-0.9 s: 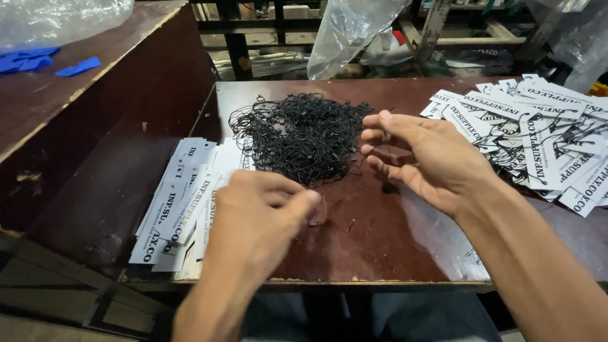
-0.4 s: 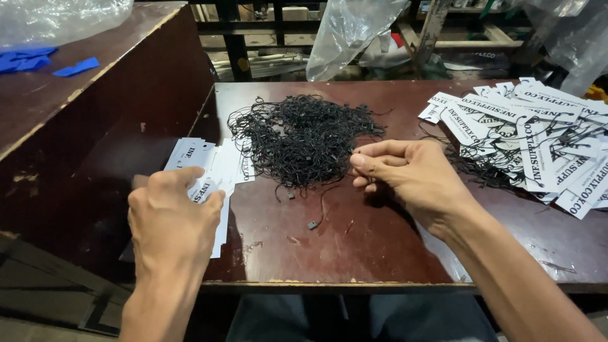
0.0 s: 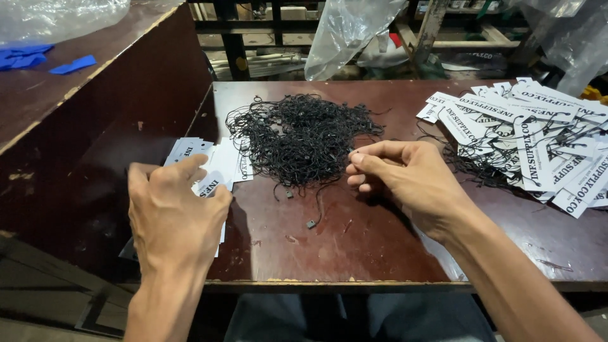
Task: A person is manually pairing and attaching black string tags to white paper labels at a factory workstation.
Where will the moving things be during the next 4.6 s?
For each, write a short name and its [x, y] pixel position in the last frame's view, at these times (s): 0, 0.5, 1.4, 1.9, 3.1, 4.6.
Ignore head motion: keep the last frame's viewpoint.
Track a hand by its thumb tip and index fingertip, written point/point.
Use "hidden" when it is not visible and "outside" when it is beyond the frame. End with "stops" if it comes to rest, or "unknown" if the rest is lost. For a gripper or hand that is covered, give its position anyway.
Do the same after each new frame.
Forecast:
white printed paper label: [208, 186] [242, 182] [313, 176] [311, 177] [322, 174] [364, 133]
black string tag: [320, 193] [321, 194] hidden hidden [326, 170] [374, 156]
left hand: [214, 192]/[192, 152] [261, 183]/[234, 138] [325, 178]/[323, 168] [324, 177]/[318, 166] [315, 167]/[316, 180] [258, 192]/[262, 203]
right hand: [353, 156]/[351, 163] [334, 170]/[333, 171] [334, 170]/[323, 176] [333, 164]/[321, 168] [331, 161]/[327, 169] [403, 133]/[399, 135]

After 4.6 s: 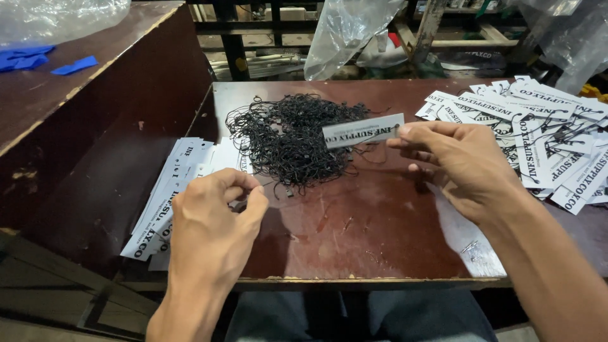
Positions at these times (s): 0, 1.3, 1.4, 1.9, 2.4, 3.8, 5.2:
white printed paper label: [363, 131] [468, 109] stops
black string tag: [373, 154] [397, 142] stops
black string tag: hidden hidden hidden hidden [346, 153] [355, 174] [352, 214]
left hand: [258, 189]/[262, 201] [298, 194]/[304, 198] [288, 184]/[292, 196] [279, 178]/[276, 169] [336, 162]/[346, 175] [361, 210]/[368, 232] [237, 208]/[201, 181]
right hand: [402, 131]/[398, 133] [443, 130]/[440, 126] [408, 137]/[404, 140] [350, 161]/[345, 150] [359, 153]/[354, 151] [342, 111]/[337, 114] [365, 209]/[367, 222]

